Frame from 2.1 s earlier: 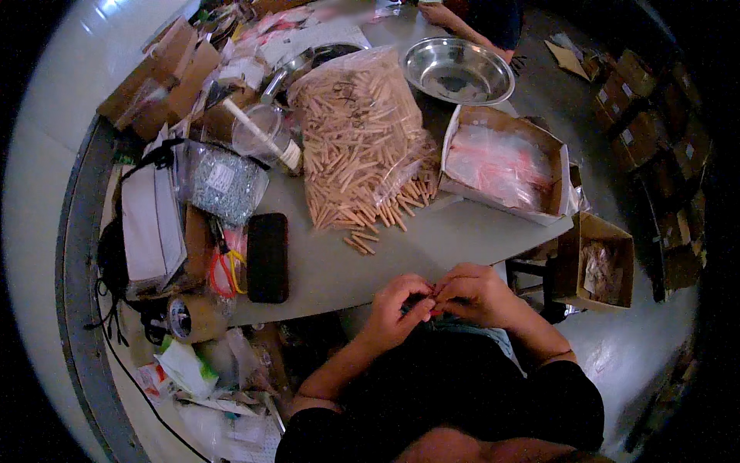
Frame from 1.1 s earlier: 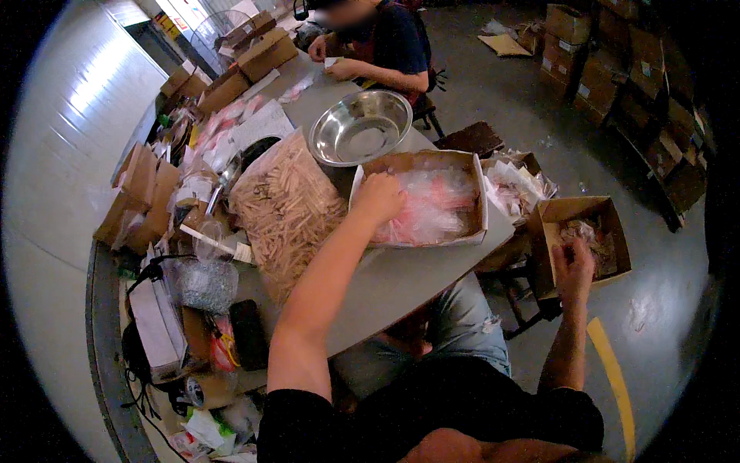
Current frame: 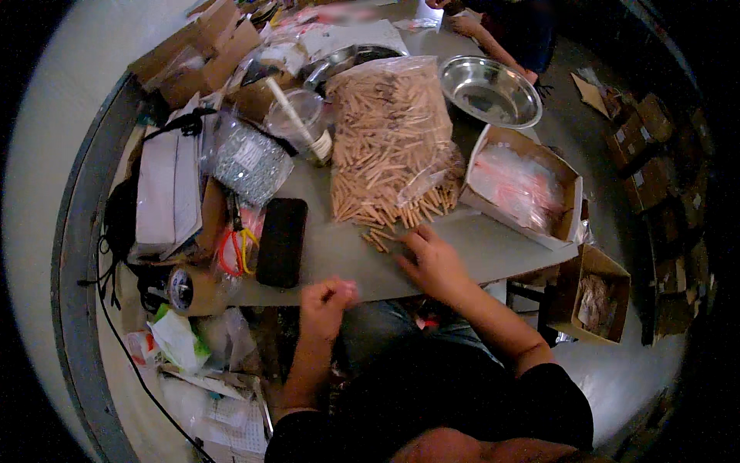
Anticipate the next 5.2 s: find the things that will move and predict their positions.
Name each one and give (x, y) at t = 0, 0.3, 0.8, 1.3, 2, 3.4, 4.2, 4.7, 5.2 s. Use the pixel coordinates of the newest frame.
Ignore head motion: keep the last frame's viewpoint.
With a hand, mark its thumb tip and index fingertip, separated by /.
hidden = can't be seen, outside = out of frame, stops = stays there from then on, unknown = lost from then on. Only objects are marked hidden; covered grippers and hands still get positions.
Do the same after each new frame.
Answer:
small clear zip bag: (349, 289) (372, 314) (396, 328) (403, 322) (418, 316) (436, 297) (610, 279) hidden hidden
small clear zip bag: hidden hidden hidden hidden hidden hidden hidden (494, 152) (409, 230)
bunch of wooden dowels: (377, 240) (373, 237) (373, 232) (372, 234) (396, 261) hidden hidden hidden hidden
left hand: (352, 290)/(350, 297) (376, 317)/(375, 322) (408, 341)/(403, 332) (419, 333)/(415, 327) (425, 329)/(429, 319) (429, 297)/(425, 288) (485, 168)/(489, 161) (489, 155)/(489, 155) (408, 224)/(405, 222)
right hand: (402, 259)/(406, 242) (377, 246)/(380, 226) (379, 241)/(379, 221) (381, 244)/(384, 228) (415, 273)/(406, 245) (444, 307)/(449, 299) (604, 285)/(609, 286) (572, 279)/(584, 269) (466, 266)/(471, 250)

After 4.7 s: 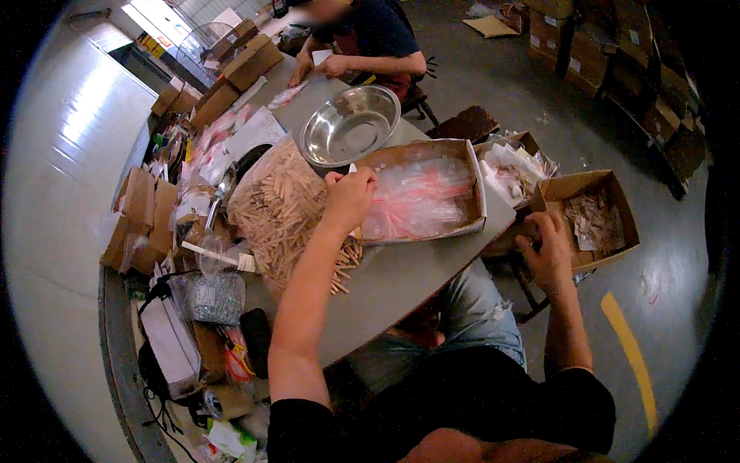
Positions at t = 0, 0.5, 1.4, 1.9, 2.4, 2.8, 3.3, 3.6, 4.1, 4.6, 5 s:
small clear zip bag: (375, 182) (334, 295) (343, 352) (343, 339) (364, 357) (379, 360) (396, 360) (398, 354) (405, 350) (412, 343) (397, 341)
bunch of wooden dowels: hidden hidden hidden hidden (391, 291) (397, 281) (384, 303) (380, 318) (385, 315) (390, 317) (395, 340)
left hand: (371, 187)/(372, 187) (331, 290)/(327, 291) (344, 356)/(343, 351) (344, 333)/(341, 338) (363, 361)/(361, 361) (394, 369)/(390, 360) (413, 367)/(402, 355) (413, 361)/(407, 354) (419, 355)/(414, 353) (412, 331)/(416, 333) (412, 340)/(422, 330)
right hand: (524, 240)/(531, 222) (404, 294)/(399, 279) (371, 310)/(348, 282) (375, 315)/(354, 279) (407, 309)/(397, 273) (409, 276)/(402, 272) (399, 306)/(394, 295) (395, 313)/(381, 304) (400, 313)/(382, 302) (402, 307)/(384, 306) (409, 339)/(390, 339)

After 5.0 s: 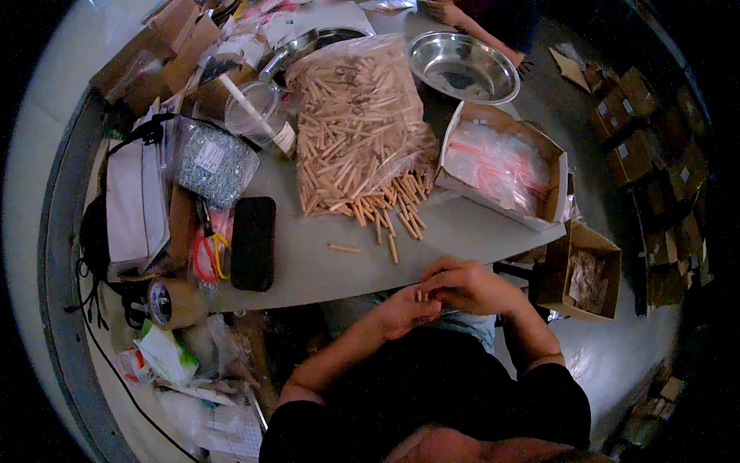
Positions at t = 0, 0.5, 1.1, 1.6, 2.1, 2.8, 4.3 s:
small clear zip bag: (423, 299) (455, 288) (516, 268) hidden hidden hidden hidden
small clear zip bag: hidden hidden hidden hidden (465, 143) (367, 298) (418, 305)
left hand: (437, 303)/(444, 296) (450, 288)/(448, 281) (499, 248)/(501, 242) (465, 170)/(464, 161) (467, 145)/(465, 141) (371, 304)/(369, 300) (437, 325)/(442, 288)
right hand: (442, 302)/(426, 294) (463, 299)/(467, 287) (524, 278)/(529, 273) (577, 272)/(584, 272) (507, 265)/(513, 256) (422, 239)/(426, 227) (432, 312)/(421, 307)

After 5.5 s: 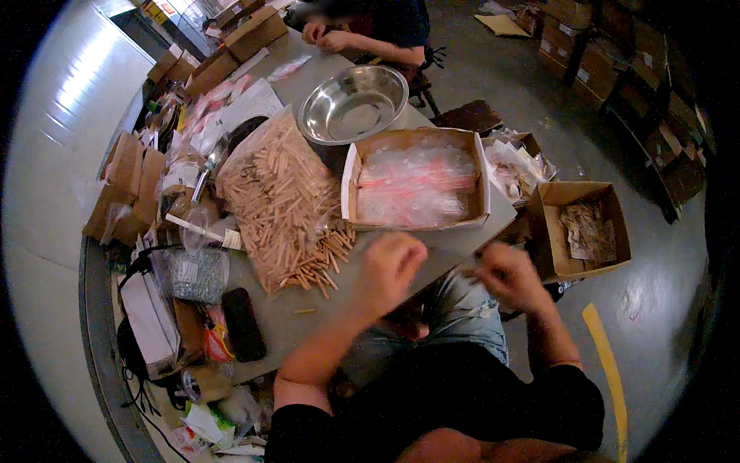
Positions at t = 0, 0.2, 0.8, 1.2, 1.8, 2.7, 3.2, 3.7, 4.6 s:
small clear zip bag: (472, 272) (575, 221) hidden hidden hidden hidden hidden hidden hidden
small clear zip bag: hidden hidden (365, 176) (303, 303) (323, 310) (328, 315) hidden hidden (388, 349)
bunch of wooden dowels: hidden hidden hidden hidden (364, 277) (344, 286) (341, 291) (342, 289) (362, 327)
single wooden dowel: (304, 310) (304, 310) (304, 310) (304, 310) (304, 310) (302, 314) (300, 316) (321, 318) hidden
left hand: (418, 254)/(415, 248) (382, 196)/(382, 188) (360, 176)/(362, 167) (293, 293)/(294, 296) (332, 310)/(326, 307) (338, 311)/(326, 305) (318, 311)/(313, 310) (343, 314)/(340, 310) (392, 337)/(397, 324)
right hand: (482, 275)/(488, 272) (569, 226)/(574, 230) (451, 274)/(456, 268) (344, 292)/(327, 281) (383, 287)/(369, 265) (363, 296)/(350, 288) (360, 308)/(354, 297) (358, 287)/(348, 279) (373, 324)/(353, 324)

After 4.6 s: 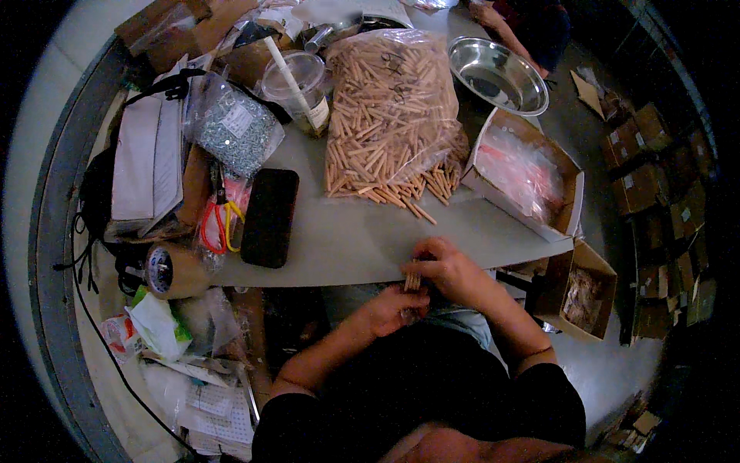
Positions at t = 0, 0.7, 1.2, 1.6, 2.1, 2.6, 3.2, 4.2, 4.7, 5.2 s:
small clear zip bag: (410, 311) (451, 287) (501, 285) (535, 283) (595, 294) hidden hidden hidden hidden hidden
small clear zip bag: hidden hidden hidden hidden hidden (507, 138) (377, 255) (380, 237) (404, 253) hidden
left hand: (423, 301)/(429, 290) (448, 291)/(443, 275) (495, 283)/(492, 279) (532, 275)/(529, 270) (478, 146)/(479, 144) (504, 138)/(509, 130) (375, 235)/(375, 235) (390, 235)/(380, 228) (412, 257)/(407, 250) (415, 258)/(410, 248)
right hand: (425, 280)/(407, 271) (458, 295)/(466, 286) (496, 297)/(506, 287) (530, 296)/(542, 291) (600, 290)/(599, 295) (534, 258)/(542, 253) (413, 213)/(427, 169) (397, 239)/(394, 199) (421, 245)/(436, 193) (433, 245)/(456, 194)

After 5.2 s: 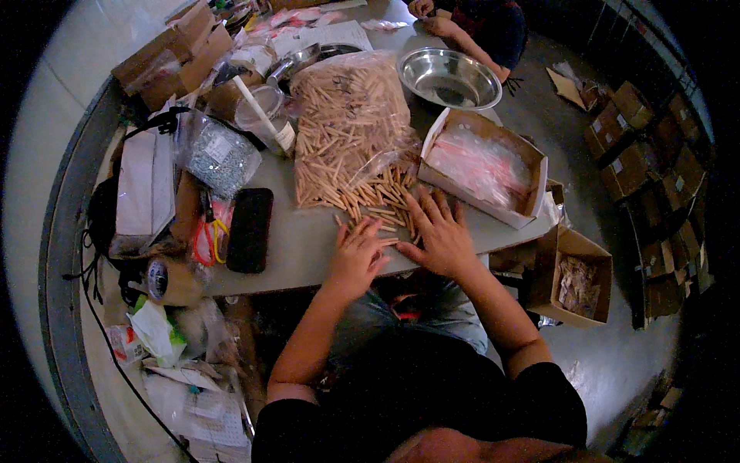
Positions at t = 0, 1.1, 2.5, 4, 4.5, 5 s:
small clear zip bag: hidden hidden hidden (458, 140) (403, 201) (410, 300)
bunch of wooden dowels: hidden (435, 240) (465, 281) hidden hidden hidden
left hand: (386, 259)/(380, 250) (417, 260)/(418, 252) (473, 294)/(467, 272) (458, 139)/(455, 135) (408, 198)/(401, 202) (422, 315)/(418, 312)
right hand: (401, 245)/(416, 194) (458, 242)/(439, 229) (472, 291)/(471, 277) (504, 270)/(510, 260) (441, 250)/(429, 231) (438, 236)/(430, 218)

